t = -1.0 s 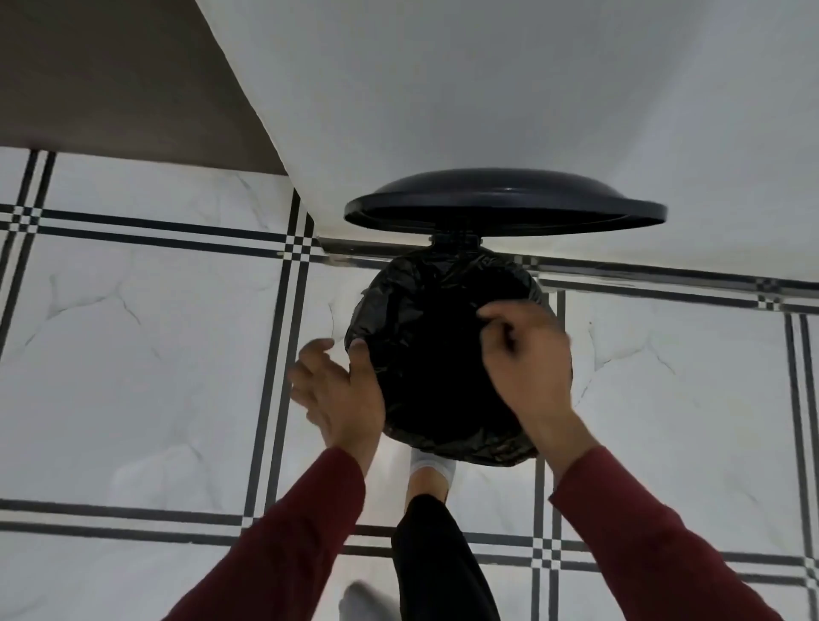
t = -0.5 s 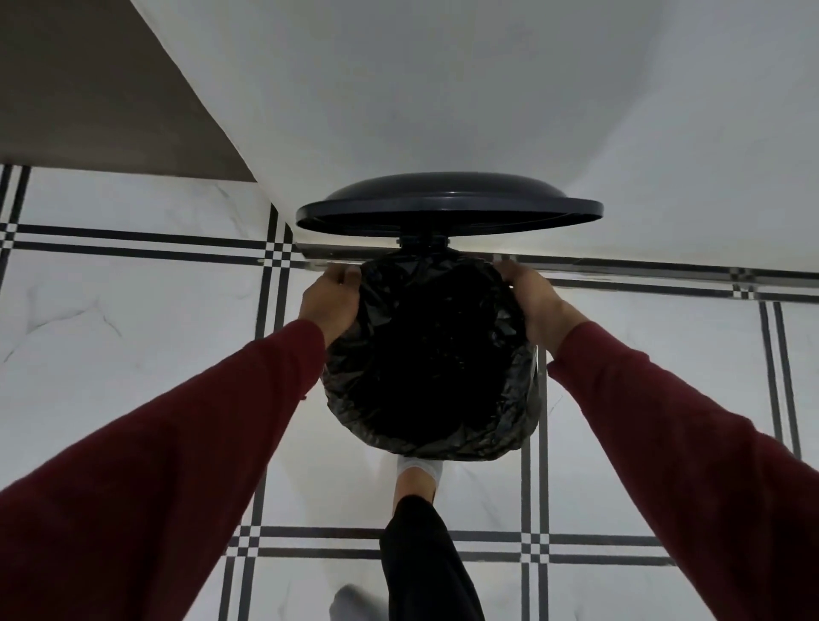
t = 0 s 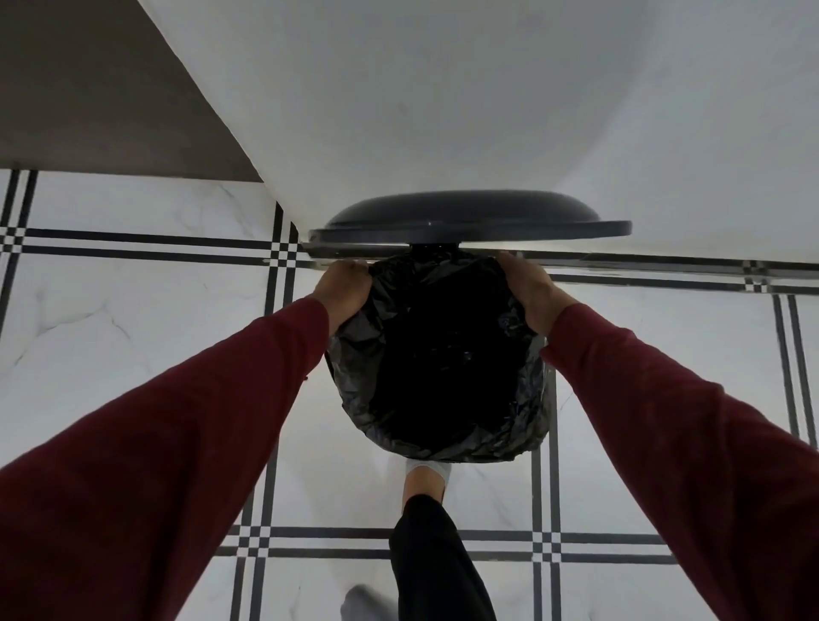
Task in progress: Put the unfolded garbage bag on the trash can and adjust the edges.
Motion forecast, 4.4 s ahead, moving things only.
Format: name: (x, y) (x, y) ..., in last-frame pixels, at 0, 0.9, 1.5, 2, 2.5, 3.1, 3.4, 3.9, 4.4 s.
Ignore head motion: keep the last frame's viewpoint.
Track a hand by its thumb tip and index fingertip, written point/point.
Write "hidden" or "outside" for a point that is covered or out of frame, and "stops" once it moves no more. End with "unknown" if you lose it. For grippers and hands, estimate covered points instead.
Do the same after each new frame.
left hand: (358, 271)/(365, 284) (364, 259)/(368, 281) (350, 373)/(369, 379) (365, 428)/(369, 394) (352, 426)/(354, 405) (361, 388)/(371, 384) (345, 387)/(369, 389) (344, 383)/(366, 383) (348, 388)/(349, 372)
right hand: (492, 261)/(486, 275) (472, 248)/(473, 271) (537, 361)/(524, 368) (527, 431)/(518, 402) (520, 413)/(507, 405) (522, 394)/(506, 380) (529, 409)/(512, 386) (538, 391)/(517, 385) (538, 368)/(518, 369)

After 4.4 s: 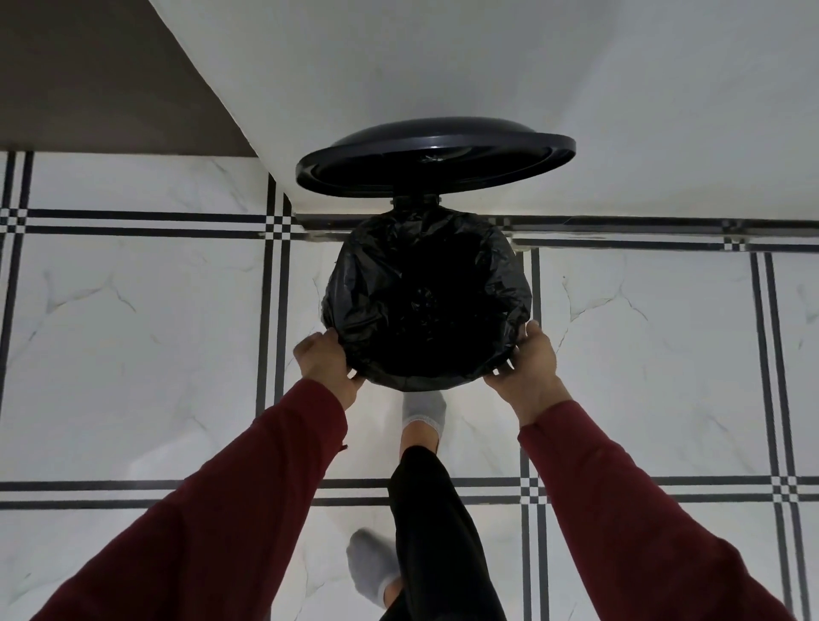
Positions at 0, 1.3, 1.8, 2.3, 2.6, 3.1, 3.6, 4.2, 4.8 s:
left hand: (343, 342)/(343, 328) (325, 310)/(356, 322) (348, 337)/(363, 335) (304, 296)/(302, 310) (325, 250)/(339, 266) (341, 256)/(347, 267) (345, 233)/(352, 266) (343, 238)/(348, 252) (346, 226)/(356, 244)
right hand: (517, 319)/(499, 321) (535, 319)/(505, 319) (519, 325)/(485, 318) (540, 292)/(525, 304) (505, 235)/(494, 252) (497, 231)/(485, 251) (492, 228)/(481, 245) (506, 227)/(490, 245) (478, 209)/(473, 231)

